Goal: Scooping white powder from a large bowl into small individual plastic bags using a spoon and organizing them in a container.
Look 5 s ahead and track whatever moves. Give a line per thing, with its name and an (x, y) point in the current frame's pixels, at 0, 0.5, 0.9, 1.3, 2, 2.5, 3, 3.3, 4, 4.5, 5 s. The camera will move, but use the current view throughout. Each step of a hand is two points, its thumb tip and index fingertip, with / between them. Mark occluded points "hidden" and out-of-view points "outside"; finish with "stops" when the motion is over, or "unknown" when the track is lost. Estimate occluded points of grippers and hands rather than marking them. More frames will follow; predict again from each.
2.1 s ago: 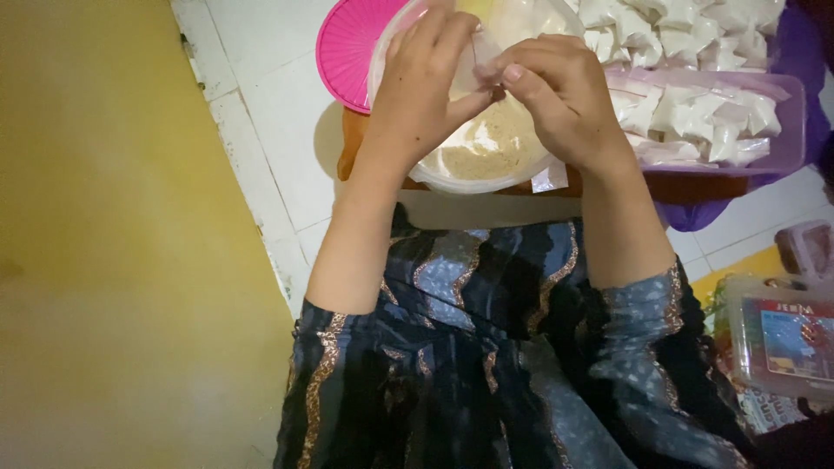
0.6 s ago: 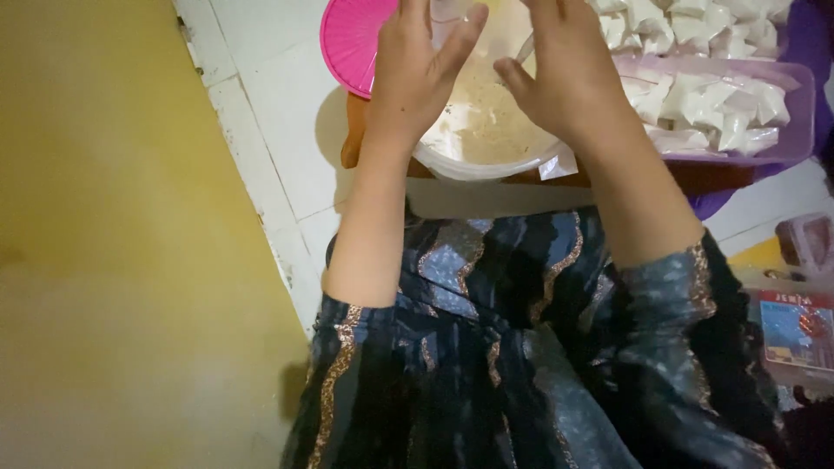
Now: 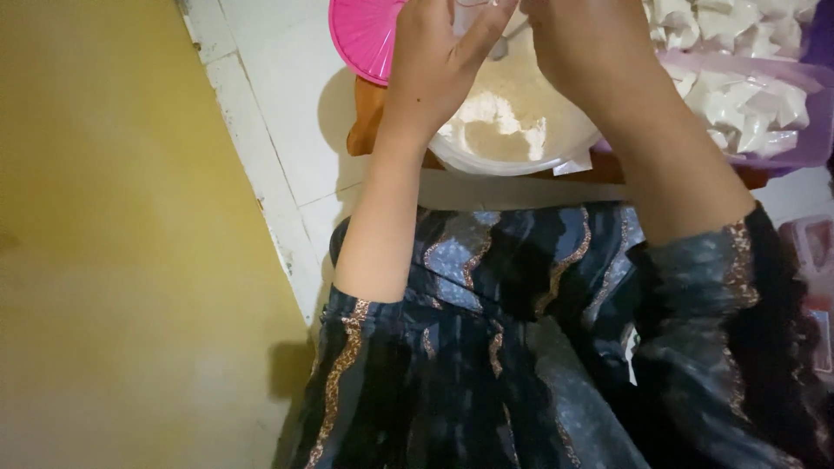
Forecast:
small clear plastic bag: (470, 16) outside outside outside (483, 11) (492, 27) (482, 32) (483, 12) outside stops
long metal spoon: (513, 33) hidden hidden hidden outside outside outside outside (504, 21) (500, 27) hidden
left hand: (505, 4)/outside outside outside (511, 1)/outside (512, 26)/outside (520, 50)/(480, 15) (517, 32)/(485, 25) (516, 23)/(483, 13) outside (502, 7)/outside (513, 7)/(480, 4)
right hand: (541, 12)/outside (515, 7)/outside (518, 30)/(513, 8) (527, 12)/outside outside outside outside outside (521, 19)/(508, 2) (522, 28)/(510, 7) (508, 38)/(501, 45)

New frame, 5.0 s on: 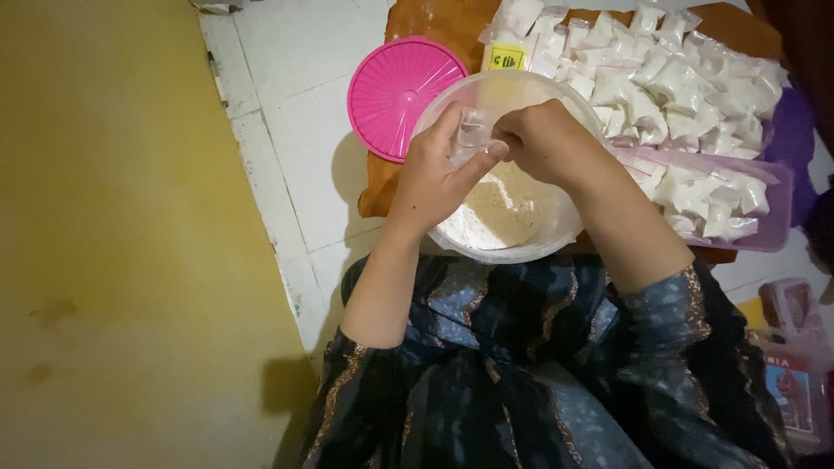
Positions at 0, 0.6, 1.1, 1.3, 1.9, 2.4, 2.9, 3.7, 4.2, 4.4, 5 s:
small clear plastic bag: (472, 133) (468, 133) (461, 135) (472, 133) (486, 143) (481, 133) (474, 132) (472, 136) (472, 133) stops
long metal spoon: hidden hidden (561, 108) (603, 100) (572, 127) (614, 90) (493, 131) hidden hidden hidden (590, 93)
left hand: (510, 151)/(484, 138) (506, 147)/(483, 134) (494, 142)/(478, 115) (503, 147)/(478, 119) (511, 159)/(485, 135) (506, 145)/(484, 118) (498, 145)/(479, 111) (508, 148)/(481, 135) (501, 145)/(477, 132) (501, 144)/(477, 131) (495, 140)/(473, 112)
right hand: (506, 142)/(501, 145) (505, 147)/(498, 142) (621, 83)/(615, 72) (682, 68)/(677, 58) (635, 104)/(637, 114) (667, 82)/(671, 90) (512, 127)/(505, 120) (502, 143)/(497, 141) (502, 152)/(498, 138) (504, 140)/(501, 129) (657, 63)/(657, 52)

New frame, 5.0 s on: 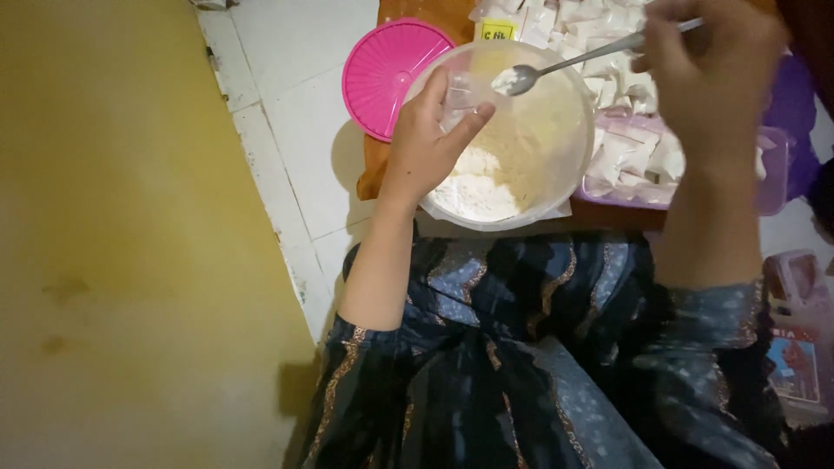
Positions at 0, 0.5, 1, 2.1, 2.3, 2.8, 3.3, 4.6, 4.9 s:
small clear plastic bag: (460, 99) (481, 111) (469, 109) (467, 103) (466, 104) (465, 102) (464, 103) (474, 108) (478, 112)
long metal spoon: (584, 57) (602, 60) (536, 105) hidden hidden (473, 156) (465, 163) (592, 41) (601, 43)
left hand: (488, 107)/(465, 81) (502, 122)/(474, 104) (498, 111)/(476, 91) (498, 113)/(471, 105) (500, 116)/(473, 107) (498, 117)/(470, 109) (497, 117)/(469, 108) (499, 118)/(471, 90) (502, 126)/(473, 108)
right hand: (652, 22)/(651, 10) (686, 20)/(683, 16) (581, 95)/(589, 110) (506, 106)/(499, 112) (506, 117)/(493, 122) (493, 121)/(496, 136) (495, 120)/(493, 121) (673, 2)/outside outside

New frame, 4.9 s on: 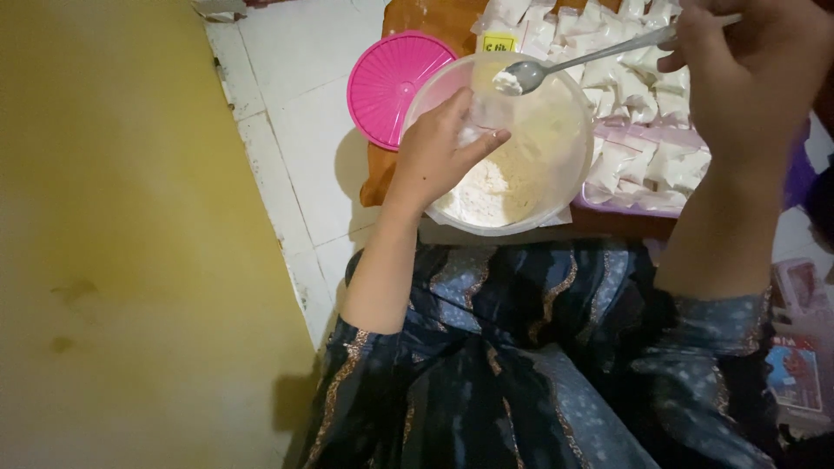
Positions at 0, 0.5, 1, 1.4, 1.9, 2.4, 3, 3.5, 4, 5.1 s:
small clear plastic bag: (482, 120) (479, 119) (468, 111) (461, 104) (463, 105) (461, 104) (460, 103) (460, 105) (463, 104) (477, 118)
long metal spoon: (602, 53) (556, 94) (547, 97) (534, 85) (495, 111) (495, 114) (483, 148) (468, 165) (499, 106) (604, 63)
left hand: (506, 133)/(477, 116) (506, 131)/(478, 115) (499, 114)/(479, 94) (489, 108)/(474, 75) (491, 110)/(477, 86) (492, 116)/(476, 103) (495, 116)/(475, 105) (496, 116)/(477, 105) (490, 115)/(474, 97) (502, 131)/(476, 113)
right hand: (689, 2)/outside (609, 65)/(606, 67) (600, 84)/(610, 100) (569, 70)/(565, 51) (511, 106)/(505, 99) (507, 110)/(505, 104) (499, 127)/(501, 130) (501, 116)/(501, 114) (514, 96)/(507, 91) (703, 24)/(697, 15)

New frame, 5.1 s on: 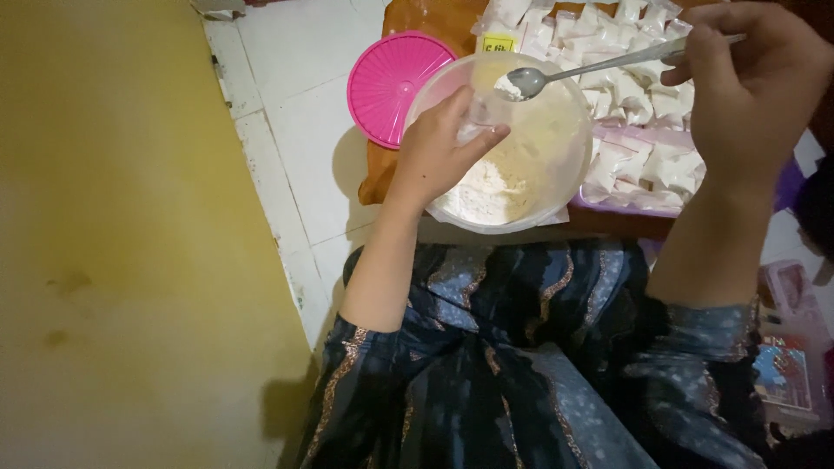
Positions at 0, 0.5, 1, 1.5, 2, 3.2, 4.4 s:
small clear plastic bag: (480, 117) (481, 115) (470, 110) (461, 102) (466, 107) stops
long metal spoon: (606, 64) (565, 90) (548, 101) (519, 98) (492, 118) (481, 152) (585, 67)
left hand: (504, 130)/(478, 112) (503, 130)/(478, 112) (499, 113)/(481, 93) (489, 105)/(478, 74) (503, 118)/(475, 106) (503, 118)/(478, 112) (502, 124)/(471, 90)
right hand: (703, 27)/(697, 17) (623, 67)/(621, 61) (601, 96)/(612, 112) (552, 88)/(543, 66) (509, 111)/(504, 106) (502, 136)/(504, 135) (648, 36)/(648, 26)

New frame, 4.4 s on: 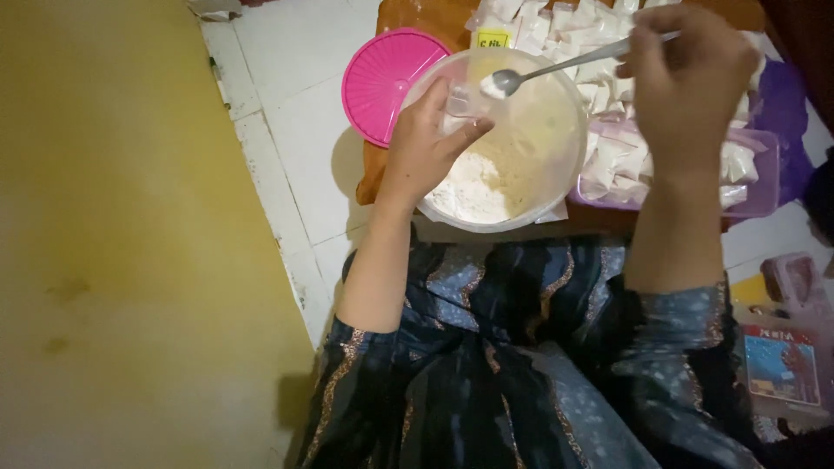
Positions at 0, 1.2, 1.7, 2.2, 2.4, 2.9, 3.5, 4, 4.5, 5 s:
long metal spoon: (573, 63) (523, 108) (513, 97) (497, 105) (496, 105) (498, 103) (499, 113) (487, 136) (482, 152) (469, 157)
left hand: (490, 123)/(459, 89) (490, 119)/(466, 110) (476, 103)/(464, 71) (493, 115)/(462, 82) (494, 116)/(463, 79) (493, 120)/(466, 86) (495, 125)/(472, 101) (497, 121)/(476, 108) (494, 123)/(477, 113) (501, 130)/(468, 122)
right hand: (637, 30)/(636, 19) (564, 100)/(574, 107) (544, 84)/(535, 67) (510, 91)/(505, 83) (508, 90)/(505, 82) (510, 91)/(506, 84) (515, 99)/(510, 89) (513, 113)/(509, 114) (503, 137)/(499, 131) (508, 114)/(505, 107)

